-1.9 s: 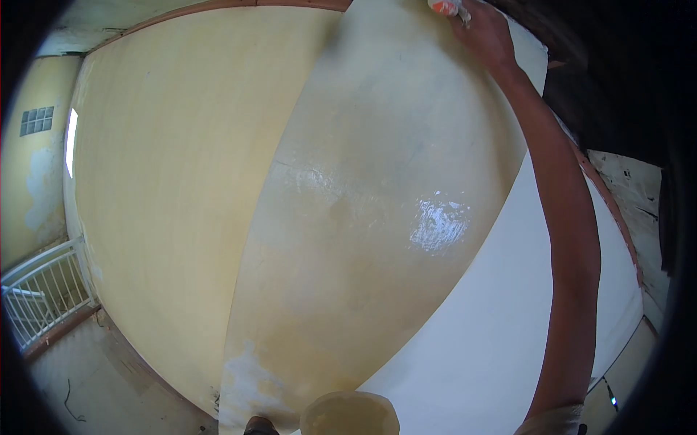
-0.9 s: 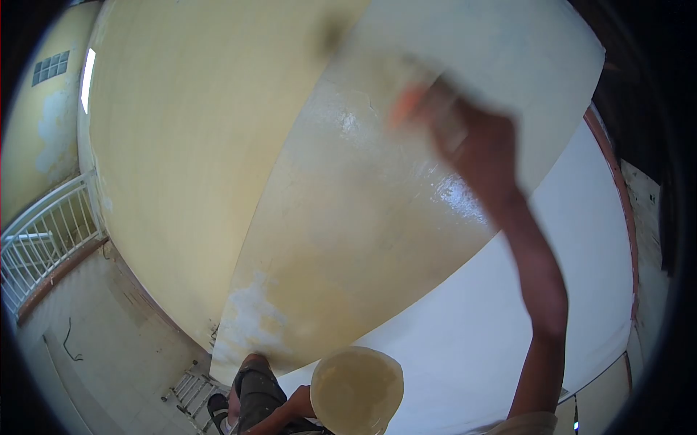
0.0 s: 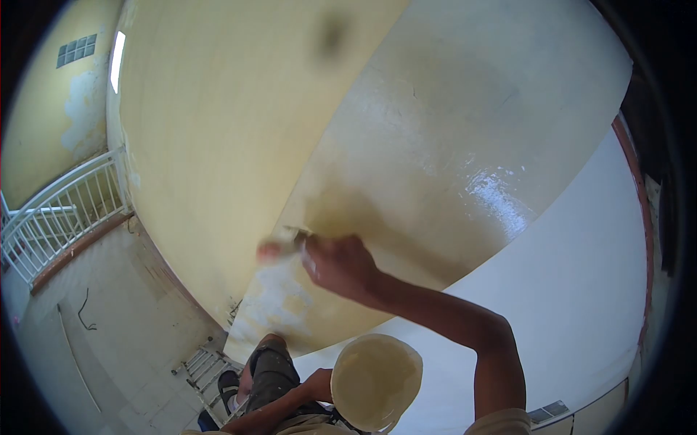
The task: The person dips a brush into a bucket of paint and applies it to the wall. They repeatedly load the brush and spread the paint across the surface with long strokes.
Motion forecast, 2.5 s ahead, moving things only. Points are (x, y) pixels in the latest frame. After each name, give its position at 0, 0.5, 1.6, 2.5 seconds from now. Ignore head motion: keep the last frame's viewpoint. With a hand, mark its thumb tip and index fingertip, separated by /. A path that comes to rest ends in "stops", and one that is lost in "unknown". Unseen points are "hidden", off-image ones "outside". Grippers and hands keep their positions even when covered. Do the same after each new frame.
paintbrush with orange-tipped handle: (296, 239) (271, 240) (357, 316) (434, 398)
small paint bucket: (376, 382) (380, 386) (371, 393) (362, 398)
left hand: (347, 400)/(352, 379) (351, 405)/(355, 383) (346, 403)/(350, 383) (334, 406)/(337, 390)
right hand: (314, 241)/(311, 226) (271, 241)/(267, 228) (350, 343)/(349, 320) (444, 403)/(453, 393)

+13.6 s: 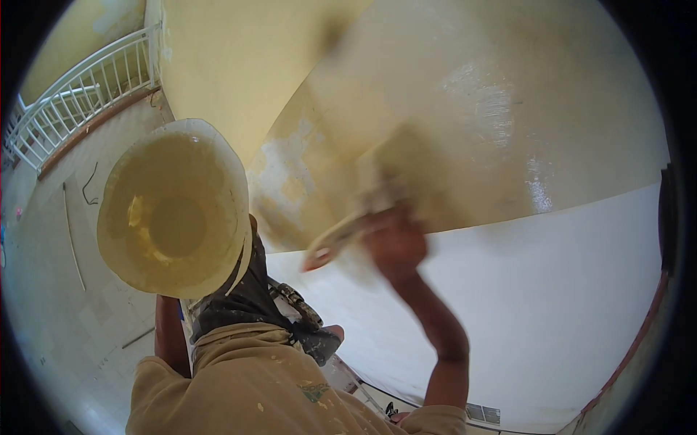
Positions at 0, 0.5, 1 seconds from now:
paintbrush with orange-tipped handle: (370, 201) (347, 283) (371, 308)
right hand: (364, 220)/(365, 199) (352, 286)/(353, 279) (381, 316)/(380, 310)

